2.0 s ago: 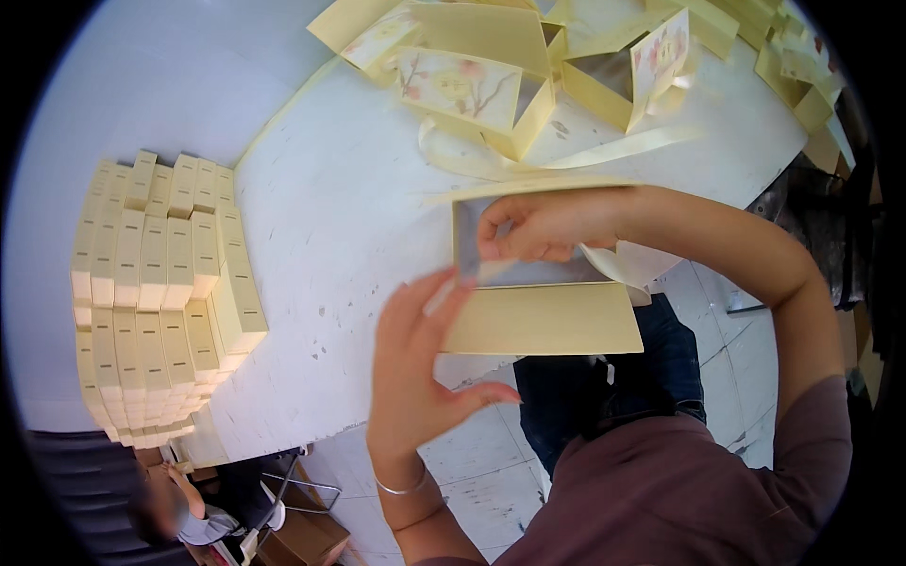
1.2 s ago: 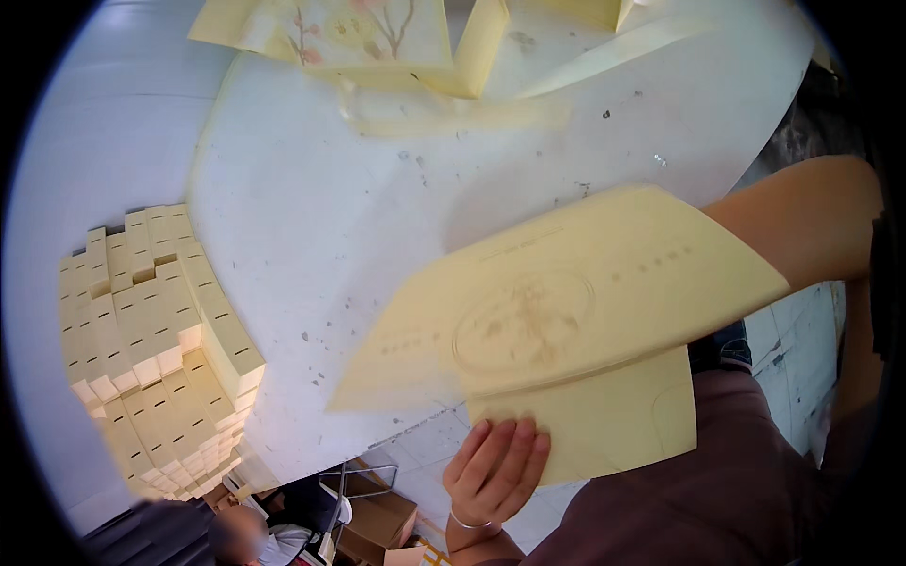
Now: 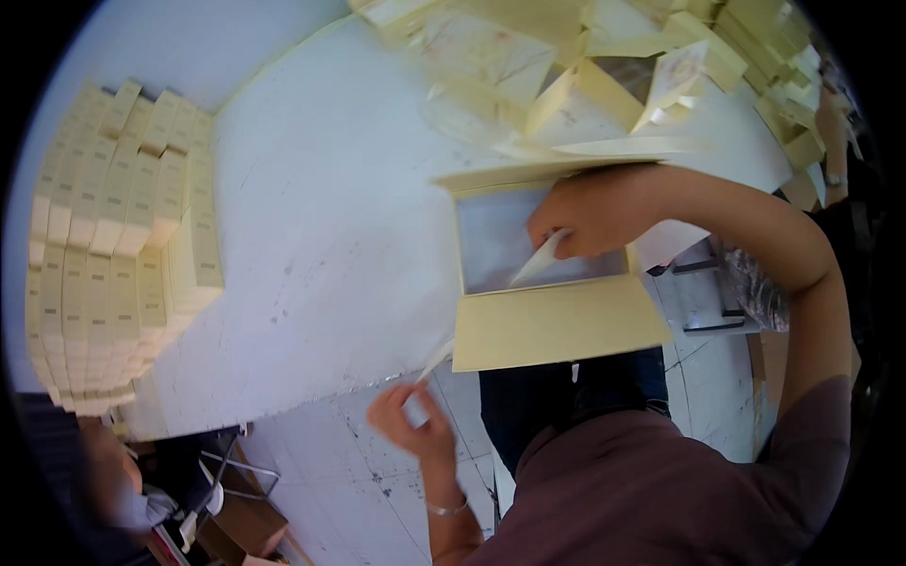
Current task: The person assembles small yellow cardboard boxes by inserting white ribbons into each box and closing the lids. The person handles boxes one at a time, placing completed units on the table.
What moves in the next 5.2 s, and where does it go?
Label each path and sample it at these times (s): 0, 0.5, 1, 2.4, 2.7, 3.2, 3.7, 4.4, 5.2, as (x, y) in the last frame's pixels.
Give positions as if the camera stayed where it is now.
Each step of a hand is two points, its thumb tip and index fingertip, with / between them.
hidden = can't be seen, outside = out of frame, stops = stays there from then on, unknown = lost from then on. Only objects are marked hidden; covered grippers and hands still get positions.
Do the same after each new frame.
yellow gift box with ribbon slots: (549, 269) (535, 273) (597, 247) (549, 270) (576, 268) (581, 267) (583, 262) (592, 255) (552, 269)
white satin ribbon: (538, 262) (565, 255) hidden (500, 422) (544, 317) (495, 256) (502, 228) (512, 232) (511, 239)
left hand: (421, 384)/(414, 386) (329, 435)/(317, 432) (648, 250)/(639, 161) (507, 360)/(502, 373) (513, 357)/(503, 368) (499, 353)/(481, 367) (502, 357)/(476, 371) (508, 359)/(476, 374) (504, 352)/(466, 341)
right hand: (564, 251)/(556, 244) (663, 230)/(666, 235) (648, 234)/(641, 236) (560, 366)/(539, 364) (654, 286)/(653, 275) (619, 283)/(617, 279) (594, 304)/(581, 300) (603, 321)/(591, 319) (578, 333)/(580, 332)

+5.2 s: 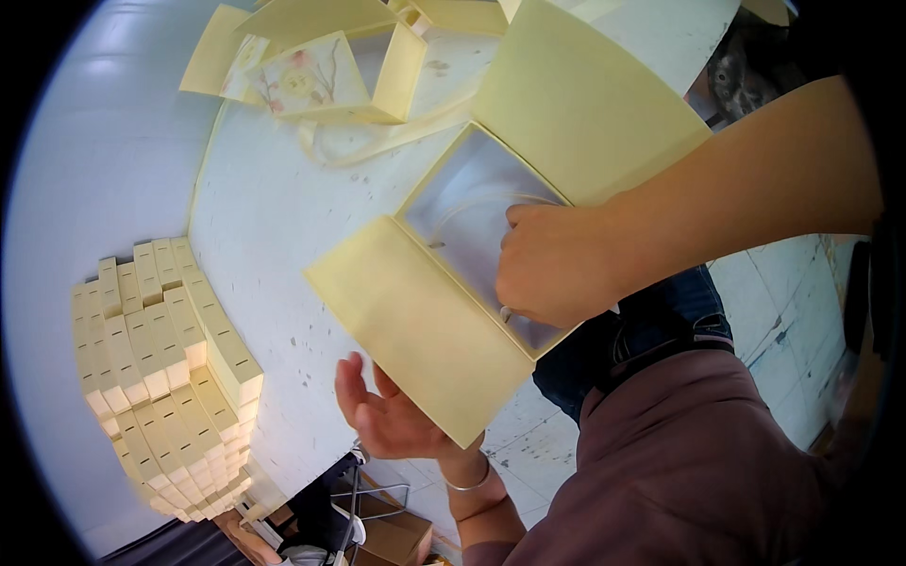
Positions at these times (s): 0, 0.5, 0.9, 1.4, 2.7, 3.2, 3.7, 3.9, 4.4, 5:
yellow gift box with ribbon slots: (488, 248) (505, 238) (554, 225) (585, 156) outside hidden hidden hidden hidden hidden
white satin ribbon: (481, 202) (502, 179) (546, 230) (580, 257) (686, 90) (686, 90) hidden hidden hidden hidden
left hand: (445, 375)/(394, 384) (513, 334)/(495, 318) (460, 398)/(461, 397) (557, 313)/(546, 307) (688, 189)/(666, 127) outside outside outside outside outside
right hand: (553, 301)/(557, 297) (553, 299)/(550, 290) (509, 250)/(484, 238) (552, 231)/(521, 213) (727, 8)/outside unknown

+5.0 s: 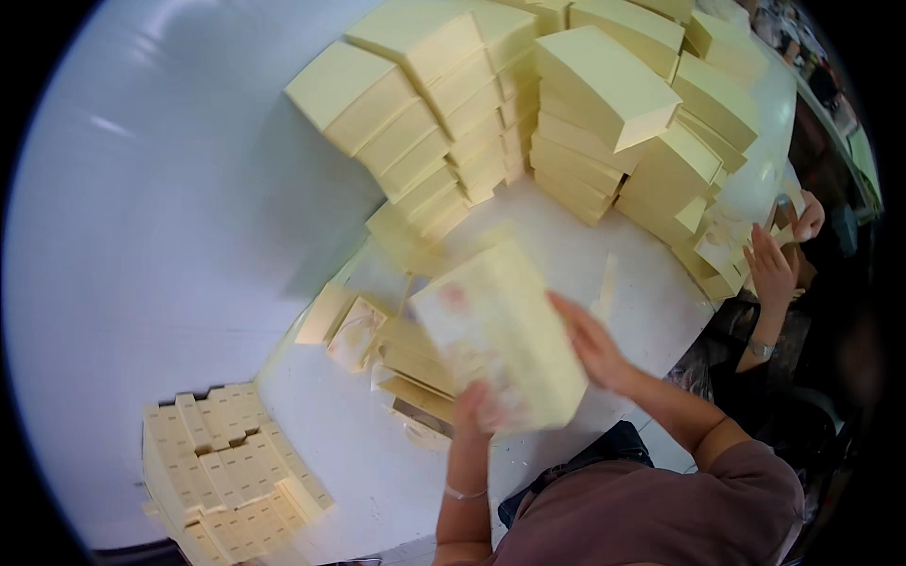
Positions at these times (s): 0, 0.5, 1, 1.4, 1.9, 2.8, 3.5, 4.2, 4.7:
closed yellow floral box: (495, 337) (402, 494) (410, 479) stops
tall stack of yellow boxes: (379, 141) (379, 141) (379, 141) (396, 135) (379, 143) (350, 175) (389, 130) (393, 127) (356, 148)
left hand: (453, 387)/(484, 346) (407, 511)/(399, 499) (311, 411)/(303, 386) (380, 222)/(388, 233) (373, 216)/(392, 217) (364, 220)/(382, 230) (349, 182)/(381, 173) (357, 176)/(393, 168) (351, 196)/(366, 184)
right hand: (555, 335)/(547, 287) (392, 481)/(402, 487) (507, 209)/(502, 213) (477, 194)/(460, 211) (458, 214)/(448, 224) (438, 186)/(436, 203) (410, 174)/(411, 192) (404, 139)/(410, 151) (370, 153)/(381, 163)

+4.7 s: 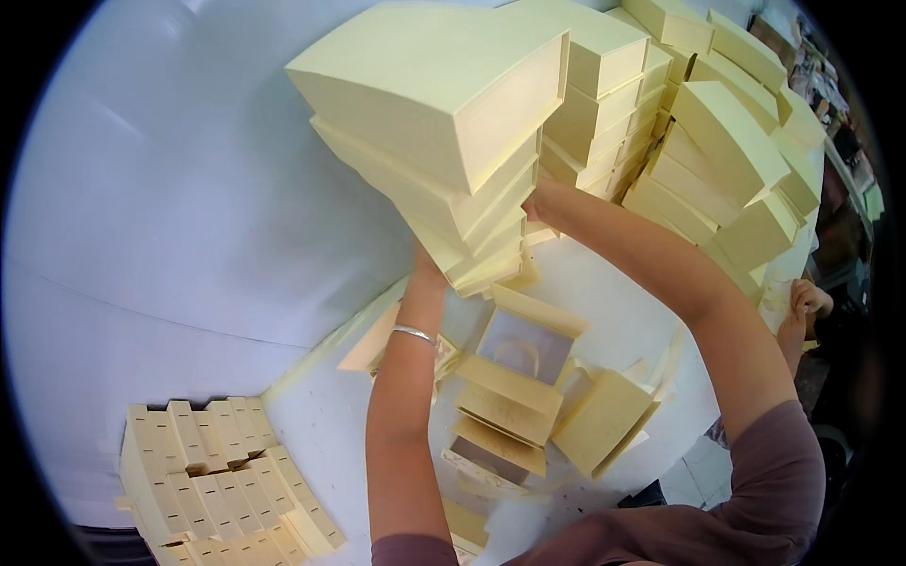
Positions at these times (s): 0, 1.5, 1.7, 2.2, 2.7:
closed yellow floral box: (464, 531) (464, 531) (464, 531) (458, 524) (525, 525)
tall stack of yellow boxes: (446, 149) (307, 482) (321, 528) stops
left hand: (436, 203)/(452, 192) (333, 485)/(335, 465) (366, 563)/(355, 540) (351, 558)/(321, 537) (521, 550)/(510, 545)
right hand: (465, 157)/(464, 172) (357, 457)/(369, 428) (455, 535)/(440, 501) (481, 520)/(468, 488) (575, 538)/(583, 520)

